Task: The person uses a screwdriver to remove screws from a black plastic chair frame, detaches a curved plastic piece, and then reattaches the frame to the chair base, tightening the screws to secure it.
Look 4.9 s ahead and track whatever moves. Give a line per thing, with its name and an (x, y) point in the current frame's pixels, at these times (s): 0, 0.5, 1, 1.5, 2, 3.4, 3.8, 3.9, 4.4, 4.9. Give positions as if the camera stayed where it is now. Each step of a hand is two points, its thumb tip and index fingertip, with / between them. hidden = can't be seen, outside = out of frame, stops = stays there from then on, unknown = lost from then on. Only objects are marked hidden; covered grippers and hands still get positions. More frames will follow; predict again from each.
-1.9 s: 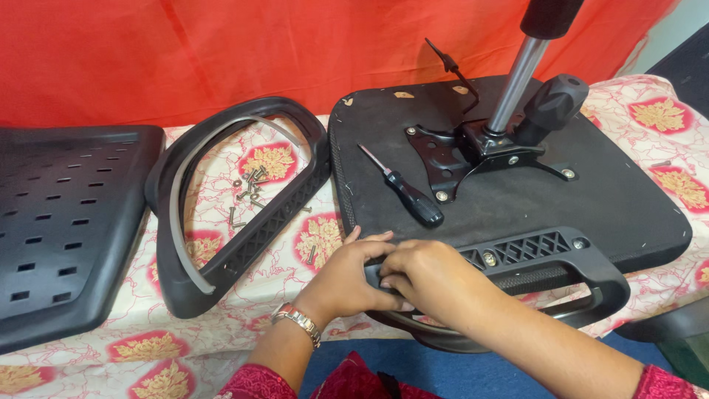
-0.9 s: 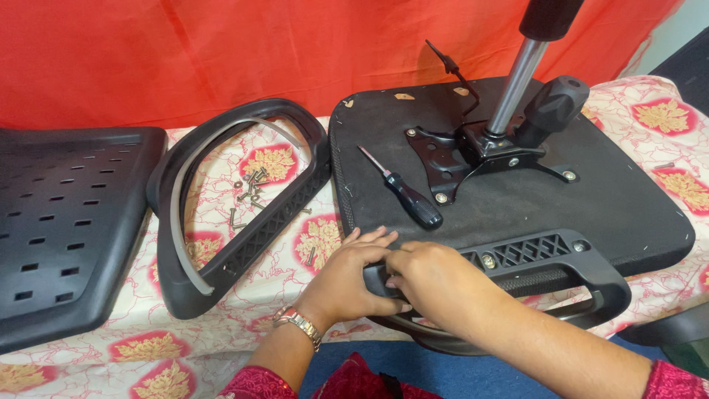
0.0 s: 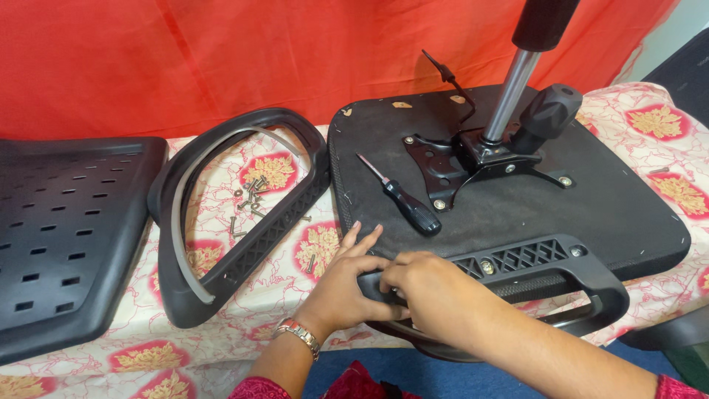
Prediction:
right hand: (403, 310)/(391, 289) (396, 304)/(395, 278) (392, 300)/(395, 282) (399, 307)/(387, 286) (391, 300)/(391, 280) (396, 303)/(388, 283) (394, 305)/(388, 290) (392, 303)/(394, 284) stops

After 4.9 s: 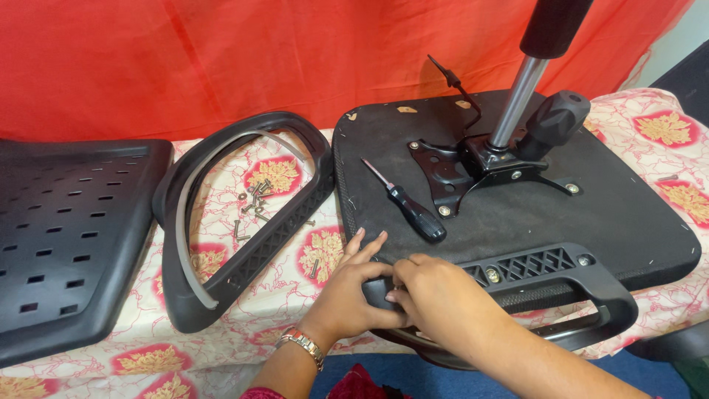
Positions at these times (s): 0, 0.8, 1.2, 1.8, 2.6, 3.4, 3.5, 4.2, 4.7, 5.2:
metal screw: hidden hidden hidden hidden hidden hidden hidden (386, 261) (279, 195) hidden
left hand: (402, 321)/(396, 282) (402, 320)/(396, 280) (400, 318)/(397, 281) (401, 322)/(397, 282) (400, 318)/(395, 282) (401, 322)/(396, 281) (401, 321)/(394, 285) (405, 281)/(393, 259) (285, 197)/(284, 192) (263, 202)/(265, 196)
right hand: (396, 304)/(399, 286) (396, 300)/(397, 282) (393, 298)/(399, 285) (395, 296)/(396, 285) (391, 301)/(396, 288) (396, 295)/(394, 286) (400, 298)/(392, 290) (395, 253)/(397, 241) (389, 253)/(388, 245) (389, 253)/(388, 248)

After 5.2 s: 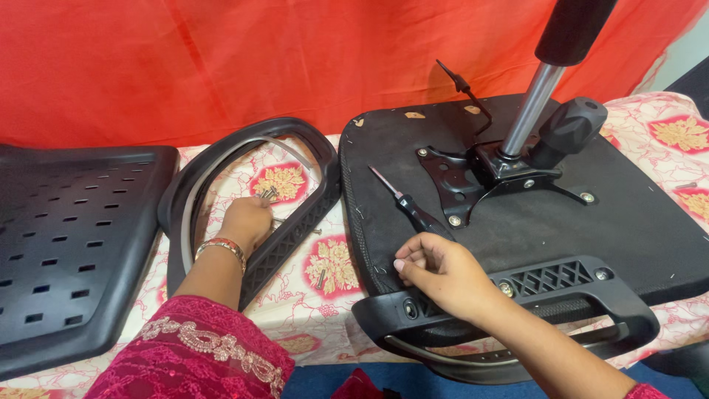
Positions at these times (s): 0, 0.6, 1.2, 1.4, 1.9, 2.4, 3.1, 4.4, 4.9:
black-handled screwdriver: (414, 212) (419, 205) (482, 187) (547, 203) (604, 220) (601, 219) (609, 226) (574, 227) (553, 219)
left hand: (270, 211)/(272, 205) (388, 252)/(380, 235) (457, 336)/(437, 276) (472, 344)/(460, 278) (496, 329)/(496, 279) (511, 317)/(506, 293) (512, 317)/(505, 291) (517, 322)/(498, 278) (517, 321)/(496, 276)
right hand: (399, 267)/(398, 262) (430, 234)/(439, 207) (505, 180)/(500, 180) (587, 165)/(564, 176) (585, 180)/(600, 186) (581, 207)/(603, 184) (580, 223)/(620, 200) (537, 230)/(549, 224) (524, 244)/(548, 220)

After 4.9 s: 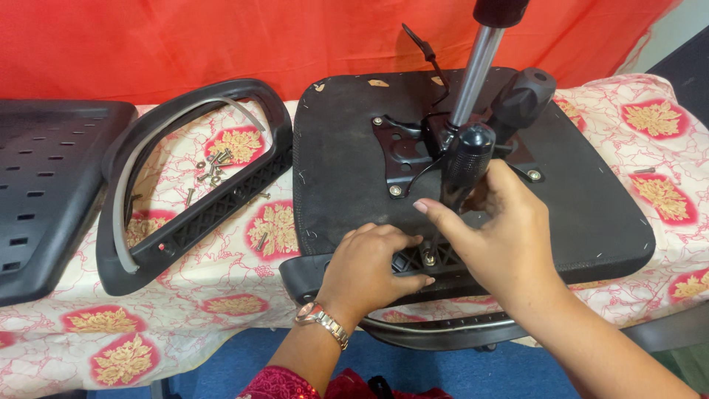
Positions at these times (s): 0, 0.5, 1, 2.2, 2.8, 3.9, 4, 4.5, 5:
black-handled screwdriver: (459, 183) (457, 185) (470, 194) (470, 182) (463, 195) (453, 187) stops
right hand: (426, 206)/(453, 183) (435, 216)/(436, 185) (440, 224)/(455, 184) (443, 191)/(457, 163) (419, 180)/(437, 198) (433, 214)/(449, 175) (432, 212)/(438, 177) (428, 220)/(430, 183) (430, 225)/(438, 197)

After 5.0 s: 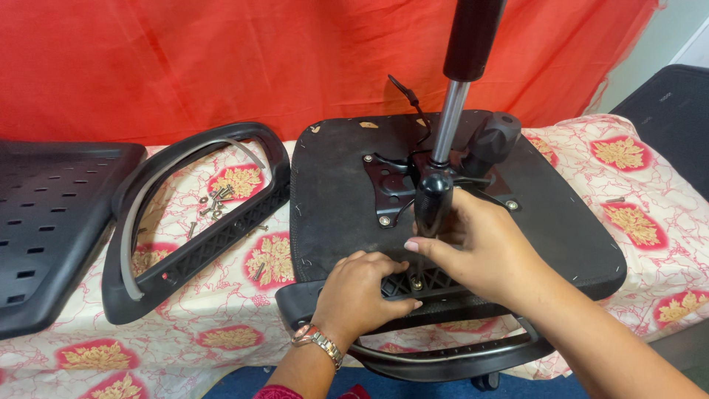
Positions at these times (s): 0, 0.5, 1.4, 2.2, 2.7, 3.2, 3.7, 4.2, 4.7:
black-handled screwdriver: (430, 215) (428, 220) (446, 216) (446, 223) (447, 221) (434, 213) (443, 213) (449, 213) (449, 219)
right hand: (414, 247)/(421, 224) (410, 247)/(416, 217) (422, 246)/(442, 220) (419, 246)/(423, 220) (423, 246)/(431, 219) (422, 243)/(424, 200) (421, 236)/(426, 194) (424, 241)/(427, 201) (419, 245)/(432, 213)

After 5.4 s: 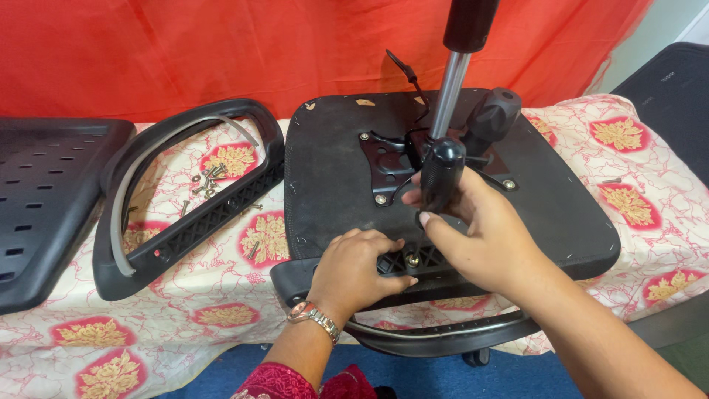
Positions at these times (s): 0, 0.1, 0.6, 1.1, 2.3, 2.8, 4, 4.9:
black-handled screwdriver: (436, 187) (441, 196) (448, 192) (437, 202) (460, 199) (457, 190) (457, 192) (441, 195)
right hand: (420, 219)/(421, 178) (414, 220)/(420, 190) (421, 221)/(431, 190) (412, 228)/(421, 196) (435, 223)/(443, 189) (443, 224)/(448, 177) (438, 222)/(452, 170) (422, 224)/(428, 180)

